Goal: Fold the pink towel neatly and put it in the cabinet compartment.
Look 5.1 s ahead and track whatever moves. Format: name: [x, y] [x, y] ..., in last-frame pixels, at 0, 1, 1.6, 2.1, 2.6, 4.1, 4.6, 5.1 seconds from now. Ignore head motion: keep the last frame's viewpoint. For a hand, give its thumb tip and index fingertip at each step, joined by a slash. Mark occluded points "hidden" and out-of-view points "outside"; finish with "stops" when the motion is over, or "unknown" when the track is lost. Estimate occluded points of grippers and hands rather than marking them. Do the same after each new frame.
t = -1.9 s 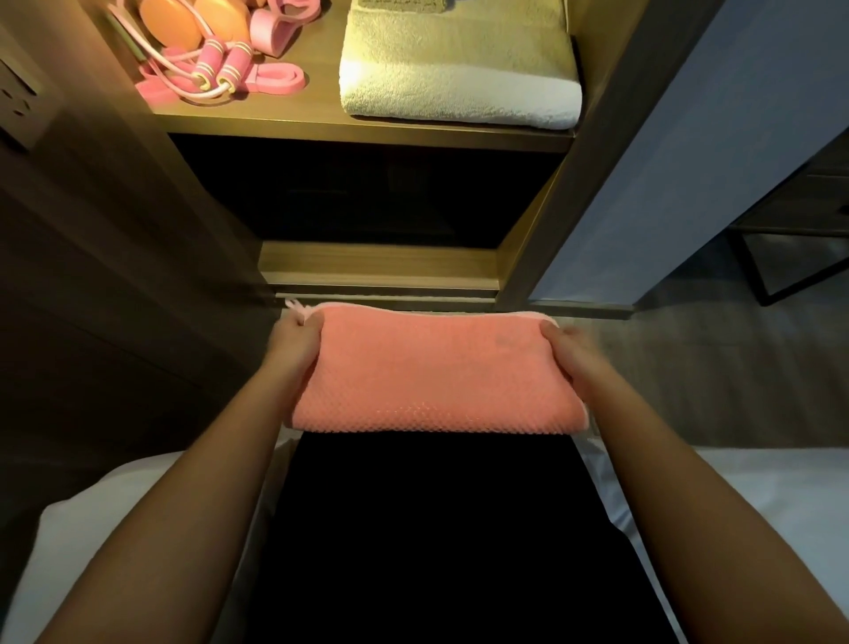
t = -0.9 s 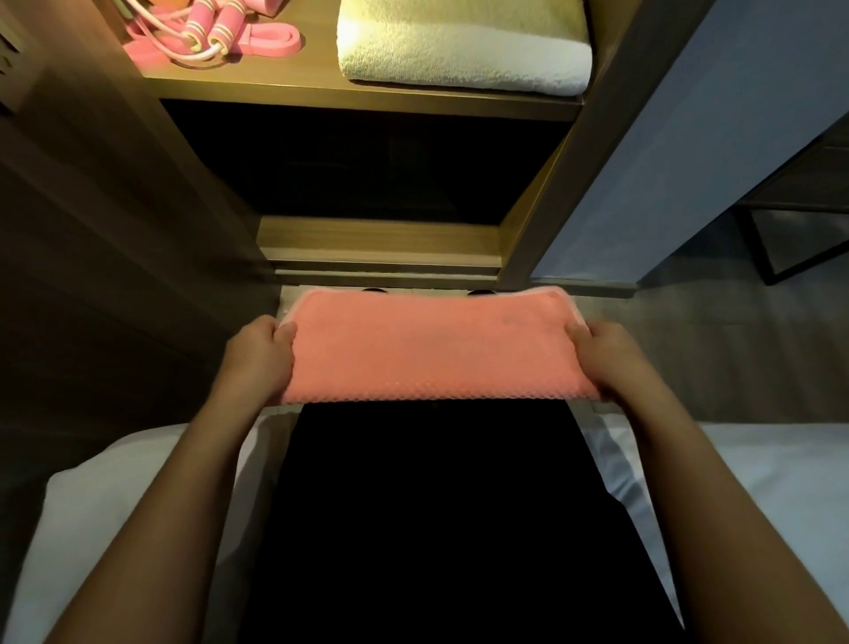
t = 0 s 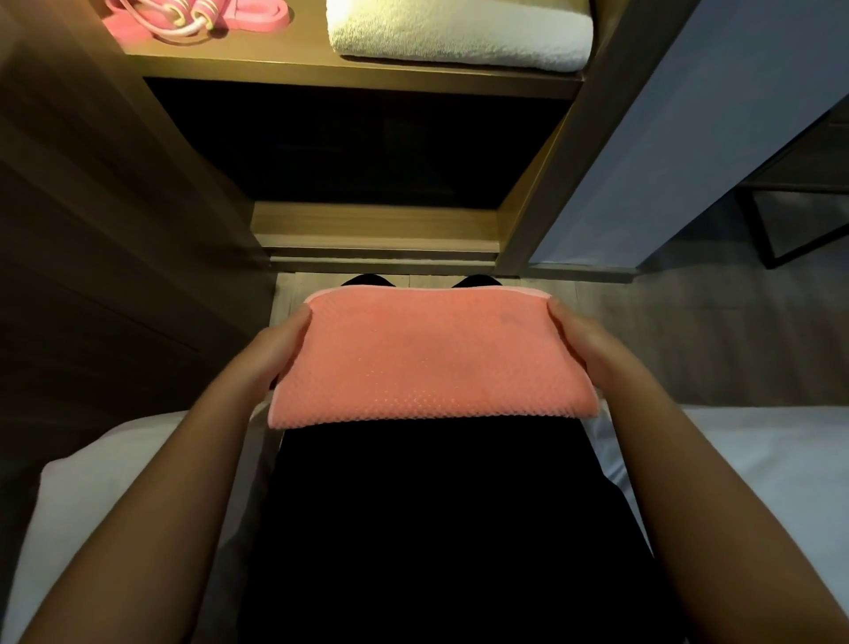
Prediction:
pink textured towel: [432, 355] [433, 316] [431, 363] [433, 356] [431, 357] [432, 246] [400, 241] [380, 247]
left hand: [309, 301]/[322, 336] [273, 277]/[282, 303] [293, 316]/[306, 352] [304, 306]/[312, 331] [299, 346]/[306, 367] [428, 238]/[415, 226] [334, 200]/[347, 209] [351, 161]/[328, 180]
right hand: [549, 296]/[534, 328] [584, 281]/[576, 294] [557, 307]/[551, 335] [557, 304]/[544, 331] [561, 335]/[555, 355] [467, 238]/[429, 251] [472, 246]/[472, 202] [432, 314]/[421, 296]

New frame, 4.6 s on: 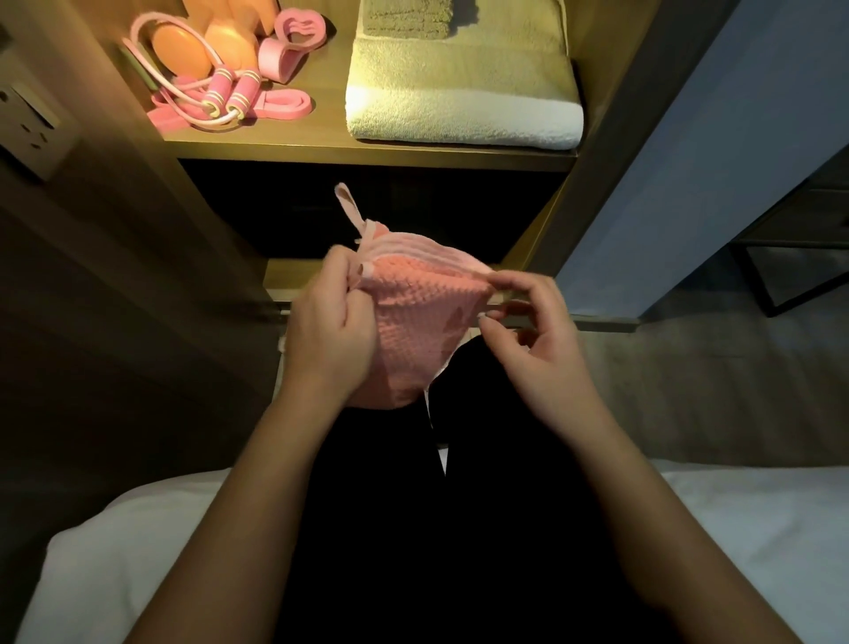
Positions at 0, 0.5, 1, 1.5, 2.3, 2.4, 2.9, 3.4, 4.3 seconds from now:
pink textured towel: [414, 316] [394, 323] [374, 316] [367, 307] [396, 334] [398, 329] [416, 342] [443, 295] outside
left hand: [353, 281]/[364, 287] [373, 254]/[348, 262] [331, 226]/[329, 248] [277, 262]/[309, 264] [302, 278]/[327, 284] [298, 281]/[325, 283] [340, 244]/[372, 259] [374, 262]/[386, 287] [479, 0]/[480, 1]
right hand: [482, 319]/[481, 280] [444, 383]/[433, 365] [473, 301]/[462, 273] [420, 373]/[444, 304] [453, 342]/[453, 314] [462, 336]/[459, 315] [450, 328]/[435, 343] [484, 274]/[484, 269] [577, 61]/[575, 51]

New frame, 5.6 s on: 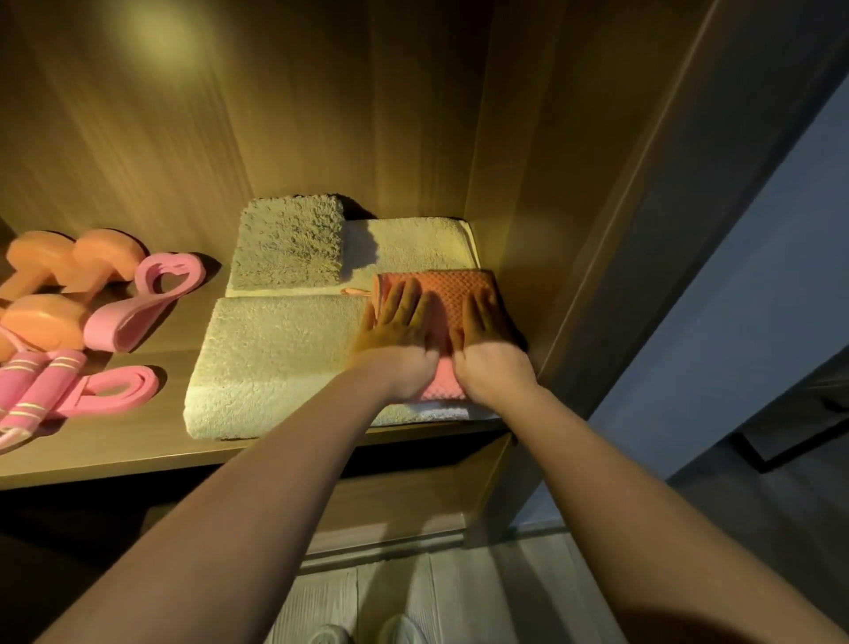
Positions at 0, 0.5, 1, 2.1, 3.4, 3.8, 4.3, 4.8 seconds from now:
pink textured towel: [443, 329] [431, 325] [358, 322] stops
grey fluffy cloth: [289, 242] [289, 242] [289, 242] [280, 261] [286, 315] [290, 320] [292, 330] [289, 328]
left hand: [438, 330]/[425, 283] [434, 326]/[398, 281] [274, 288]/[257, 227] [208, 286]/[216, 229] [257, 286]/[259, 310] [247, 299]/[213, 280] [287, 323]/[275, 283] [339, 335]/[330, 290]
right hand: [453, 326]/[474, 288] [451, 315]/[469, 281] [364, 244]/[365, 251] [313, 272]/[315, 279] [328, 298]/[346, 305] [330, 298]/[363, 264] [300, 314]/[305, 281] [388, 320]/[398, 284]

